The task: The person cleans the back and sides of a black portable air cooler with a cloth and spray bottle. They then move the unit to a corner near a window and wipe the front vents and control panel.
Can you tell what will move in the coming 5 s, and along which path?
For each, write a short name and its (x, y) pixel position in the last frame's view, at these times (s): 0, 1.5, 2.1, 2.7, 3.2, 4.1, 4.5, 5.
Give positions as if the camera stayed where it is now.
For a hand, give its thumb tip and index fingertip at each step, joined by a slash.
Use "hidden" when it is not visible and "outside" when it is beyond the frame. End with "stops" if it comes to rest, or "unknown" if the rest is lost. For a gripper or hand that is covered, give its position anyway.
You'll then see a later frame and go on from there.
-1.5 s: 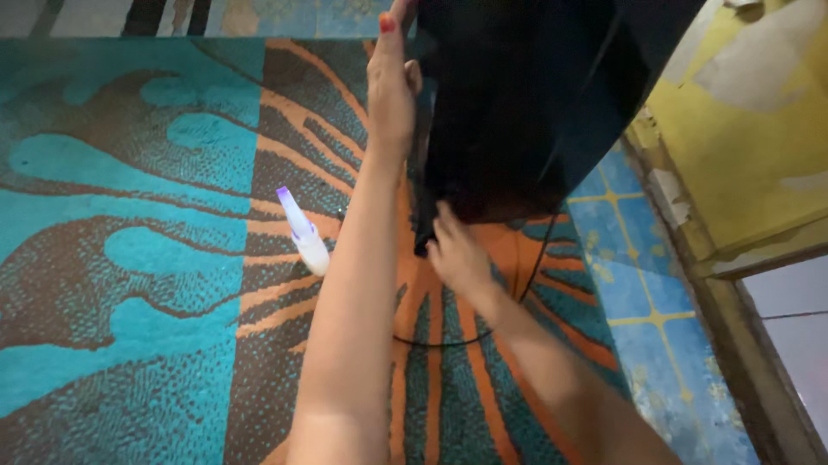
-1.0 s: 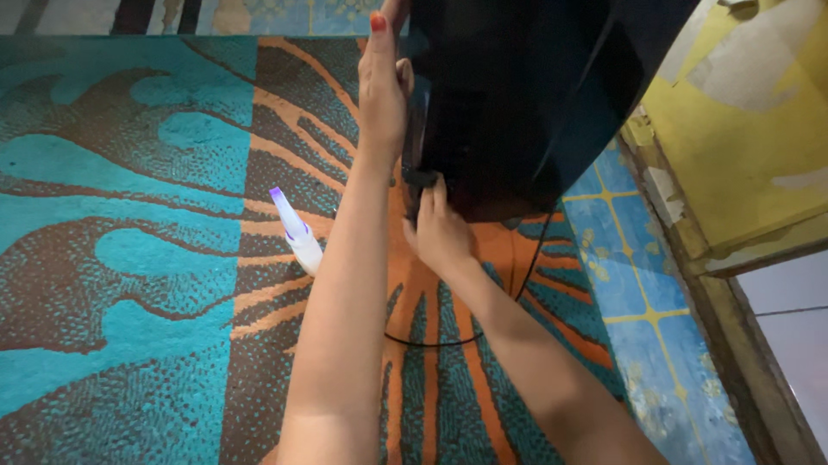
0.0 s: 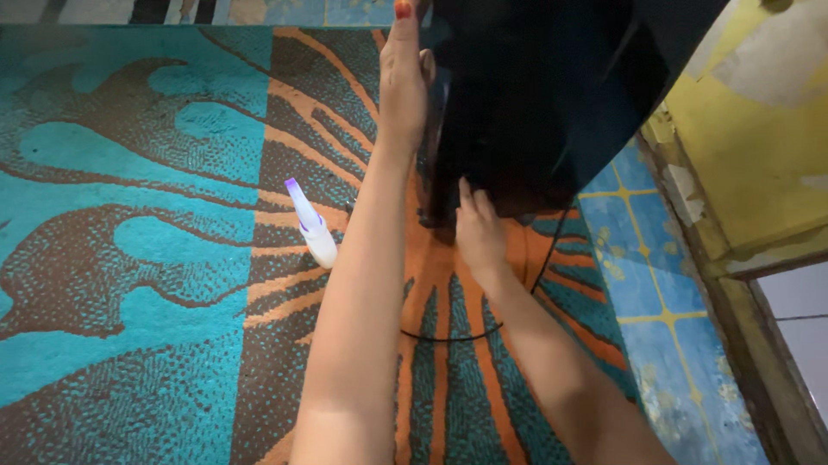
black cleaning cloth: (454, 207) (439, 208) (454, 199) (442, 221) (428, 212) (432, 239) (425, 232) (450, 263)
left hand: (400, 25)/outside (401, 18)/(429, 53) (399, 26)/(432, 7) (397, 25)/(429, 34) (399, 22)/(434, 30) (400, 19)/(435, 29) (402, 23)/(434, 13) (401, 26)/(436, 19)
right hand: (459, 209)/(462, 178) (450, 197)/(447, 193) (449, 236)/(454, 205) (446, 243)/(445, 221) (432, 236)/(436, 217) (445, 222)/(456, 207) (441, 219)/(448, 207) (467, 239)/(467, 244)

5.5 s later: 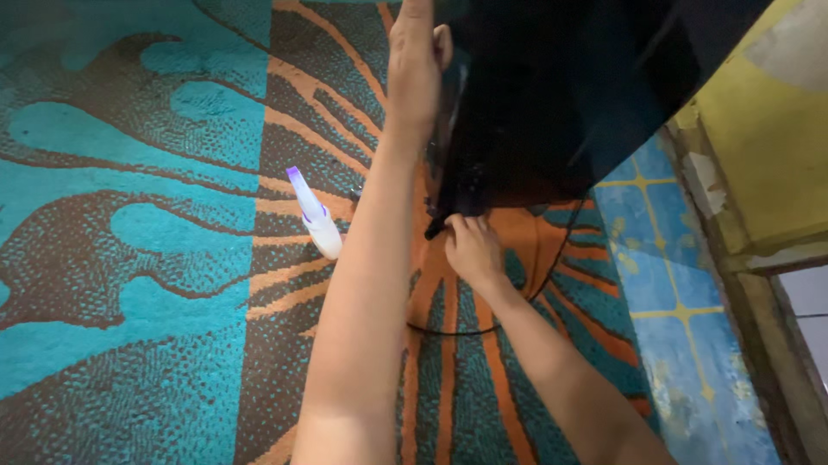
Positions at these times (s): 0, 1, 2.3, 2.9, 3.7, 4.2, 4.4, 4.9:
black cleaning cloth: (445, 217) (453, 214) (451, 221) (456, 207) (442, 206) (446, 186) (437, 213) (442, 211)
left hand: (420, 7)/(451, 2) (416, 1)/(450, 7) (407, 166)/(408, 153) (408, 175)/(408, 166) (402, 185)/(405, 177) (398, 185)/(402, 177) (397, 188)/(401, 179) (400, 191)/(404, 184)
right hand: (449, 233)/(450, 221) (449, 247)/(443, 228) (454, 247)/(460, 225) (444, 237)/(450, 211) (446, 230)/(449, 196) (431, 209)/(439, 206) (453, 217)/(458, 215) (461, 216)/(465, 195)

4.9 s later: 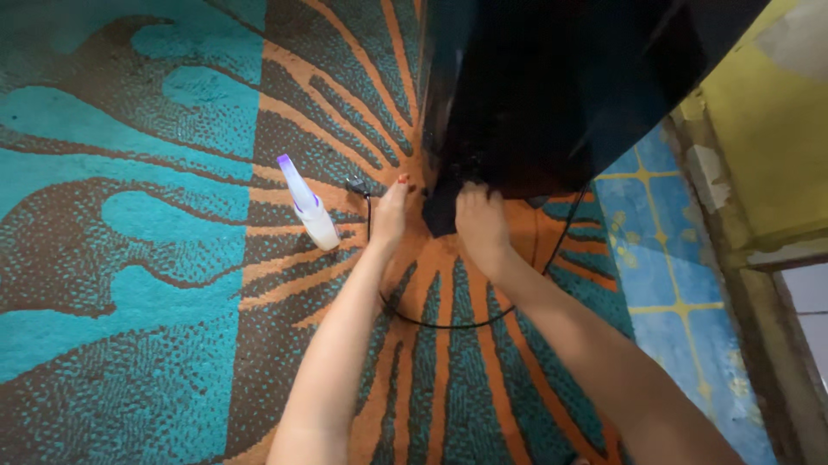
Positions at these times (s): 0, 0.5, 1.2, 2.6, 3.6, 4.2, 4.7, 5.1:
left hand: (402, 184)/(406, 177) (399, 183)/(406, 178) (402, 186)/(405, 180) (411, 200)/(407, 192) (410, 201)/(407, 195) (408, 201)/(405, 193) (403, 200)/(400, 193) (400, 201)/(399, 193)
right hand: (465, 210)/(469, 189) (463, 221)/(469, 196) (464, 243)/(464, 229) (451, 240)/(453, 205) (460, 247)/(458, 227) (445, 243)/(449, 208) (449, 239)/(456, 210) (444, 237)/(446, 207)

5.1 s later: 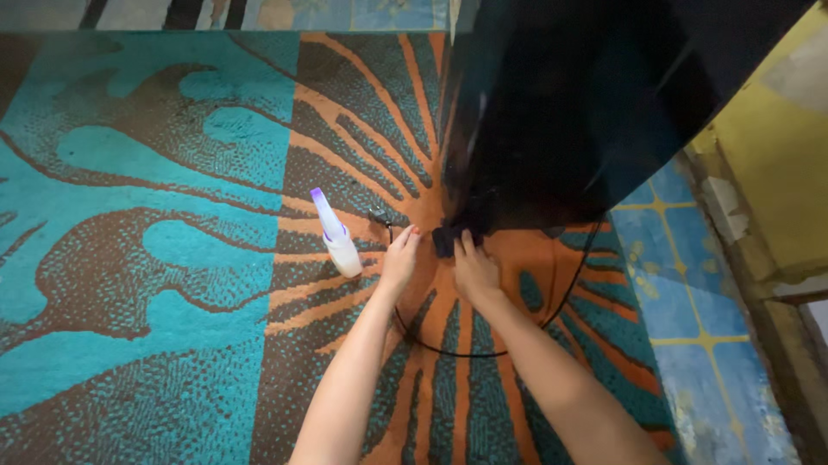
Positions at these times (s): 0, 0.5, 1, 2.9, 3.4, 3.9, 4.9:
black cleaning cloth: (450, 239) (456, 220) (458, 223) hidden hidden hidden hidden
left hand: (415, 234)/(414, 227) (418, 231)/(418, 227) (422, 229)/(420, 223) (494, 121)/(476, 63) (443, 124)/(437, 101) (424, 184)/(421, 172) (517, 122)/(462, 77)
right hand: (458, 270)/(459, 241) (466, 246)/(470, 226) (456, 245)/(457, 217) unknown

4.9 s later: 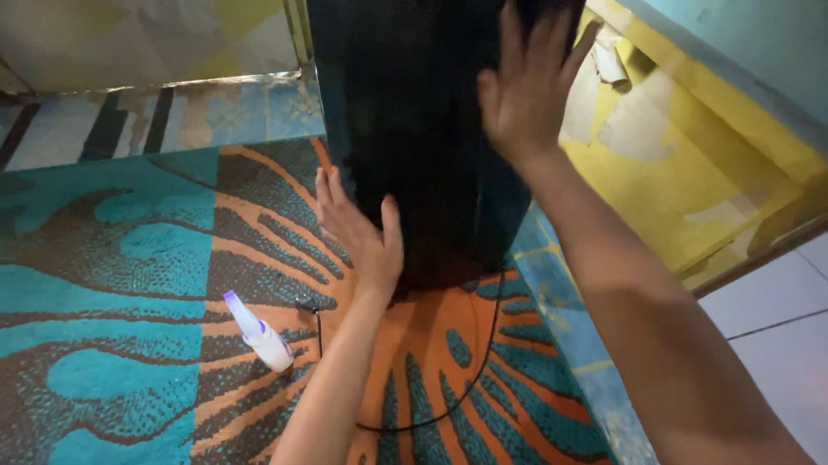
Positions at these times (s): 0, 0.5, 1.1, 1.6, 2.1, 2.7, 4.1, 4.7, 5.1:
black cleaning cloth: hidden hidden outside (438, 219) (445, 243) (451, 264) (437, 276) (464, 297) (497, 305)
left hand: (388, 199)/(331, 172) (418, 189)/(339, 146) (415, 194)/(338, 160) (360, 220)/(327, 185) (329, 324)/(322, 307) (358, 307)/(349, 285) (348, 312)/(339, 297) (347, 315)/(339, 301) (346, 318)/(340, 306)
right hand: (484, 72)/(516, 17) (508, 29)/outside (452, 58)/outside (452, 235)/(436, 227) (506, 109)/(550, 63) (483, 247)/(512, 249) (428, 282)/(418, 275) (473, 279)/(472, 272) (520, 291)/(515, 283)

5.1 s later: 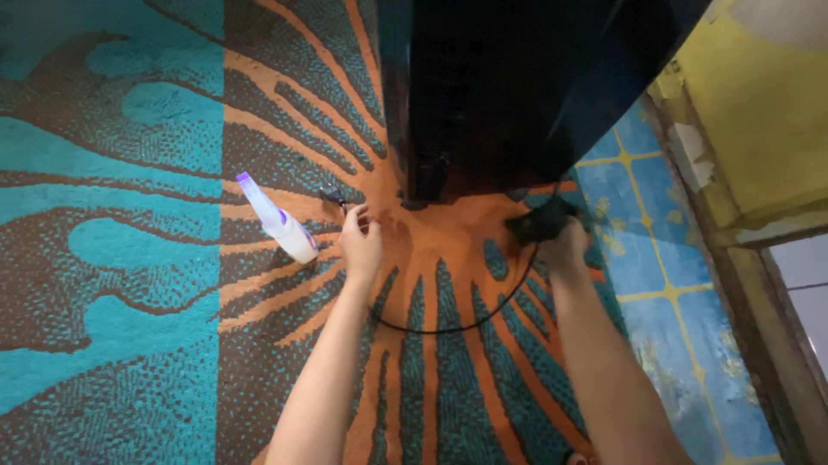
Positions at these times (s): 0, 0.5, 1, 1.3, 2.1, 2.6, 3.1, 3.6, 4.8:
black cleaning cloth: (540, 222) (597, 122) (528, 202) (509, 209) (500, 212) (507, 214) (527, 228) (497, 204) (523, 219)
left hand: (372, 221)/(366, 208) (391, 189)/(370, 158) (396, 193)/(369, 163) (397, 219)/(378, 196) (417, 259)/(404, 235) stops
right hand: (569, 209)/(564, 199) (613, 122)/(628, 98) (543, 197)/(541, 193) (521, 204)/(530, 192) (505, 214)/(528, 199) (516, 202)/(526, 189) (552, 224)/(555, 214) (481, 209)/(516, 197) (514, 231)/(533, 207)

